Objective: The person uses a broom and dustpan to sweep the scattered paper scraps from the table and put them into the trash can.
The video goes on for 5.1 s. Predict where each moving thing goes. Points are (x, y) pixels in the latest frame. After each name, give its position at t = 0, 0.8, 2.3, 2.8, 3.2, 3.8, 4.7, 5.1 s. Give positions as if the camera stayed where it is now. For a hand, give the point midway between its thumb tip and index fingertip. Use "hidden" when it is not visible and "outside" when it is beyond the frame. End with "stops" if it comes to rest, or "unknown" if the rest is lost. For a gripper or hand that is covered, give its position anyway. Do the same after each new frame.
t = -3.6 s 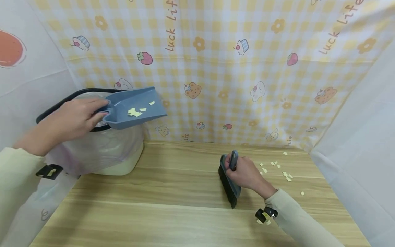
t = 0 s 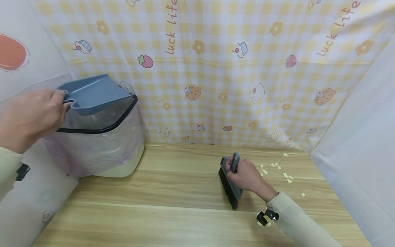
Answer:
blue-gray plastic dustpan: (96, 94) (146, 112) (189, 158) (191, 169) (192, 172) stops
gray hand brush with black bristles: (230, 183) (231, 183) (232, 183) (232, 183) (231, 184) (231, 184) (258, 172) (277, 164)
left hand: (58, 101) (116, 112) (168, 157) (172, 166) (173, 171) stops
right hand: (228, 173) (228, 174) (229, 175) (229, 175) (229, 176) (229, 175) (255, 163) (272, 156)

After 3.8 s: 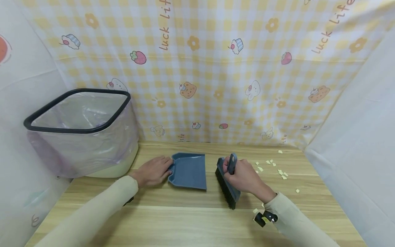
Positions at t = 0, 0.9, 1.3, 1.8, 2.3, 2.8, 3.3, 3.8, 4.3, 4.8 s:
gray hand brush with black bristles: (228, 183) (254, 170) (272, 162) (281, 158) (274, 154) (262, 156) (255, 161) (250, 166) (268, 172) (258, 177)
bunch of pale yellow paper scraps: (263, 166) (263, 166) (263, 166) (263, 166) (263, 166) (256, 169) (252, 172) (246, 177) stops
right hand: (225, 174) (251, 161) (268, 153) (275, 151) (269, 154) (259, 156) (251, 160) (246, 162) (261, 162) (252, 165)

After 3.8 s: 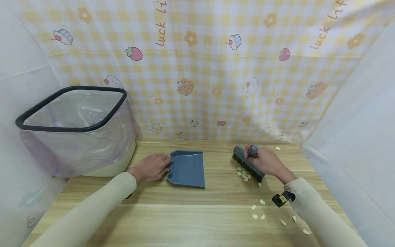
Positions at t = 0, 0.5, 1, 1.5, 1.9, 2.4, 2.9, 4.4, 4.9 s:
gray hand brush with black bristles: (248, 163) (266, 169) (256, 174) (244, 170) (235, 169) (226, 167) (217, 167) (188, 165) (191, 164)
bunch of pale yellow paper scraps: (244, 174) (244, 175) (244, 175) (238, 174) (231, 173) (221, 173) (212, 172) (185, 171) (184, 172)
right hand: (245, 159) (260, 159) (250, 162) (236, 158) (228, 157) (218, 156) (208, 155) (176, 152) (181, 150)

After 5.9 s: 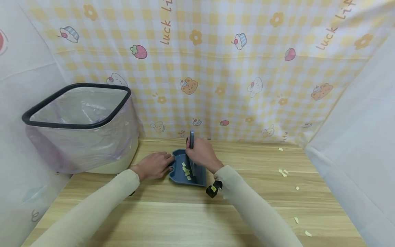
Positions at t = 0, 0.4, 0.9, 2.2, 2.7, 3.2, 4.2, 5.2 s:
blue-gray plastic dustpan: (187, 168) (188, 168) (188, 168) (188, 165) (188, 158) (189, 148) (191, 132) (182, 116)
gray hand brush with black bristles: (194, 163) (199, 158) (214, 158) (219, 161) stops
bunch of pale yellow paper scraps: (187, 172) (187, 172) (187, 172) (187, 169) (187, 162) (188, 152) (190, 137) (182, 121)
left hand: (169, 166) (169, 166) (170, 166) (169, 164) (169, 158) (169, 148) (170, 131) (159, 114)
right hand: (186, 150) (193, 148) (209, 147) (216, 149) stops

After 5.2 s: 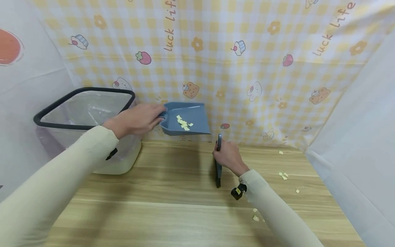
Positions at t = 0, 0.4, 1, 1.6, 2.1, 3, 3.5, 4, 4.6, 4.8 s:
blue-gray plastic dustpan: (184, 119) (174, 112) (149, 102) (116, 97) (91, 97) (83, 93) (82, 91) (77, 87) (102, 92) (110, 93)
bunch of pale yellow paper scraps: (184, 123) (174, 116) (149, 107) (118, 101) (92, 101) (91, 110) (106, 119) stops
left hand: (162, 116) (150, 108) (122, 101) (85, 100) (55, 104) (45, 98) (43, 96) (38, 94) (63, 102) (74, 103)

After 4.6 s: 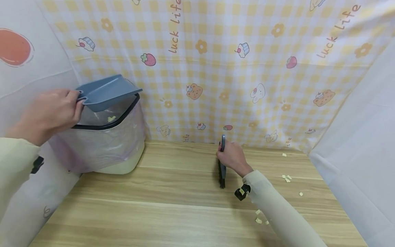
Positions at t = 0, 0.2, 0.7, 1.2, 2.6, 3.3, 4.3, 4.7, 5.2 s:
blue-gray plastic dustpan: (107, 93) (116, 94) (141, 98) (165, 112) (190, 158) (192, 170) (191, 175) stops
left hand: (70, 102) (81, 103) (109, 106) (137, 113) (167, 156) (171, 168) (172, 172) stops

